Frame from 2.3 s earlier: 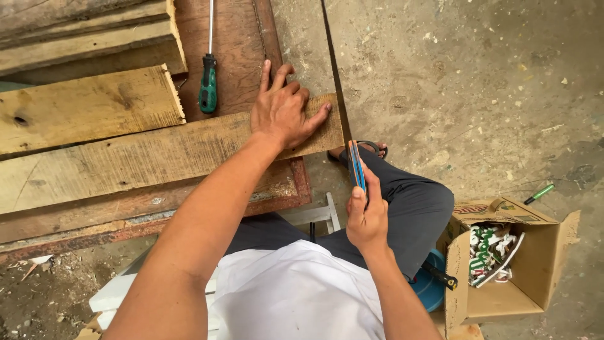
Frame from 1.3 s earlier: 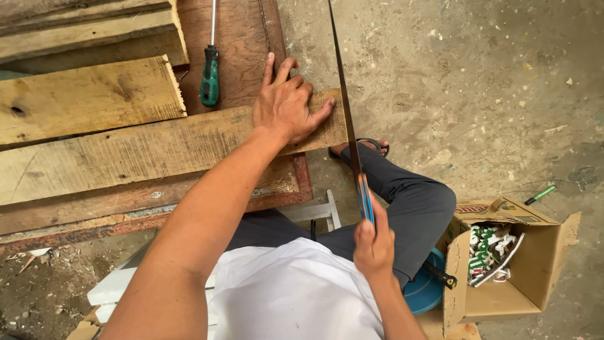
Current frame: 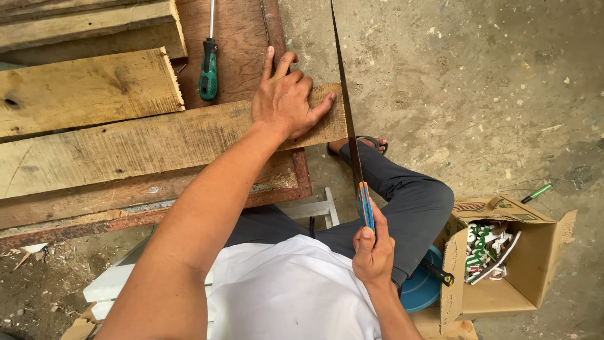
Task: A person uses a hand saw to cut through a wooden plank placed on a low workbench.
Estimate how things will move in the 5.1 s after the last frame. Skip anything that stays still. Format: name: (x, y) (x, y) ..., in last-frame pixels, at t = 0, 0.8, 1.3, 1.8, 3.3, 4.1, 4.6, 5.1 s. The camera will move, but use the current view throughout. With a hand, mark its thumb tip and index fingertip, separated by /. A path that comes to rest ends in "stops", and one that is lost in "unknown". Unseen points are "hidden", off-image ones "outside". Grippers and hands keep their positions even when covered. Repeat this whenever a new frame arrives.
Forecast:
hand saw with blue and orange handle: (354, 149) (355, 160) (356, 161) (355, 159) (356, 161) (358, 165) (356, 155) (347, 102)
right hand: (368, 229)/(369, 201) (367, 238)/(368, 210) (370, 239)/(372, 211) (368, 238)/(368, 210) (369, 238)/(369, 209) (371, 245)/(370, 218) (370, 236)/(369, 208) (362, 179)/(365, 151)

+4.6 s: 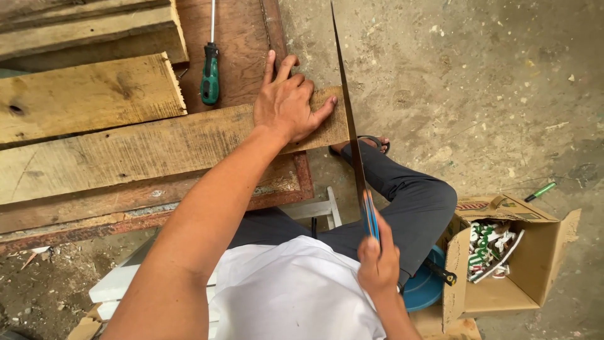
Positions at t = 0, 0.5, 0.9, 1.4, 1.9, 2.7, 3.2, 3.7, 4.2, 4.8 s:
hand saw with blue and orange handle: (357, 158) (348, 105) (359, 177) (348, 92) (351, 105) (346, 79) (364, 181) (344, 69) (367, 196) (344, 74)
right hand: (371, 239)/(370, 210) (363, 182)/(366, 154) (374, 261)/(376, 232) (363, 166)/(361, 142) (370, 197)/(375, 160) (360, 157)/(366, 122) (388, 281)/(386, 245) (363, 144)/(364, 108) (394, 305)/(388, 266) (367, 146)/(364, 113)

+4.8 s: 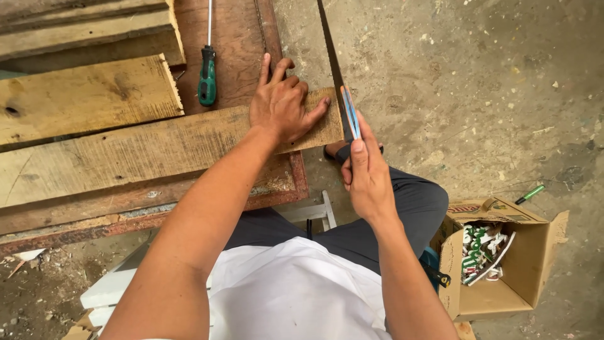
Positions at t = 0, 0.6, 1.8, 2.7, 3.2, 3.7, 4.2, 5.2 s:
hand saw with blue and orange handle: (336, 74) (362, 203) (338, 86) (364, 202) (335, 74) (354, 165) (337, 80) (339, 86)
right hand: (359, 143)/(356, 112) (388, 303)/(387, 270) (359, 156)/(359, 128) (393, 319)/(396, 282) (358, 156)/(360, 121) (379, 266)/(380, 230) (354, 159)/(359, 126) (358, 170)/(364, 136)

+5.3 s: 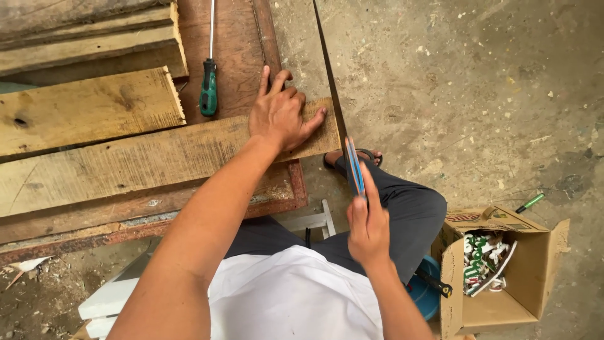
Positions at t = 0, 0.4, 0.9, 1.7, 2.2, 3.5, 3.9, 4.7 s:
hand saw with blue and orange handle: (339, 113) (353, 187) (340, 126) (333, 87) (352, 186) (339, 120) (344, 152) (339, 125)
right hand: (359, 200)/(362, 167) (376, 284)/(378, 252) (361, 221)/(362, 188) (353, 167)/(354, 137) (373, 267)/(375, 235) (355, 195)/(357, 165) (361, 231)/(361, 200) (356, 197)/(356, 167)

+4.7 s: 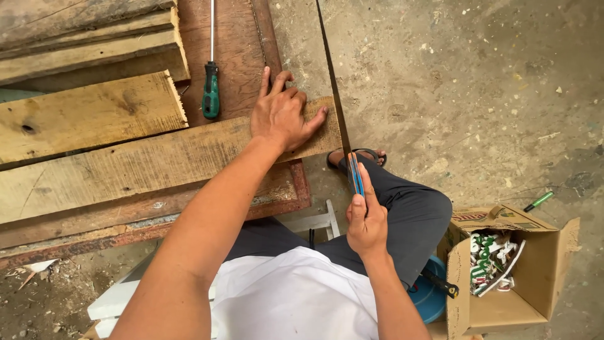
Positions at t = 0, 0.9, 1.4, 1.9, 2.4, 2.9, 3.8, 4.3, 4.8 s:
hand saw with blue and orange handle: (343, 126) (334, 97) (341, 121) (352, 162) (335, 80) (368, 204) (367, 201) (334, 83) (347, 137)
right hand: (360, 198)/(360, 168) (353, 161)/(355, 130) (363, 212)/(363, 176) (378, 253)/(377, 215) (360, 156)/(358, 123) (412, 317)/(414, 283) (398, 303)/(405, 280) (358, 160)/(356, 129) unknown

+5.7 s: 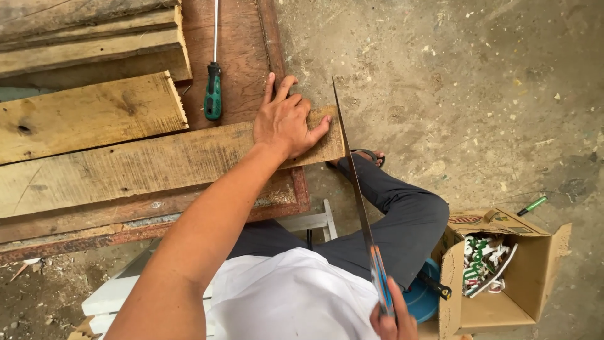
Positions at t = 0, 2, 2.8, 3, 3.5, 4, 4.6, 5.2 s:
hand saw with blue and orange handle: (361, 204) (363, 205) (352, 154) (348, 138) (340, 94) (341, 92) (342, 90) (362, 186)
right hand: (380, 300)/(387, 276) (391, 289)/(382, 260) unknown

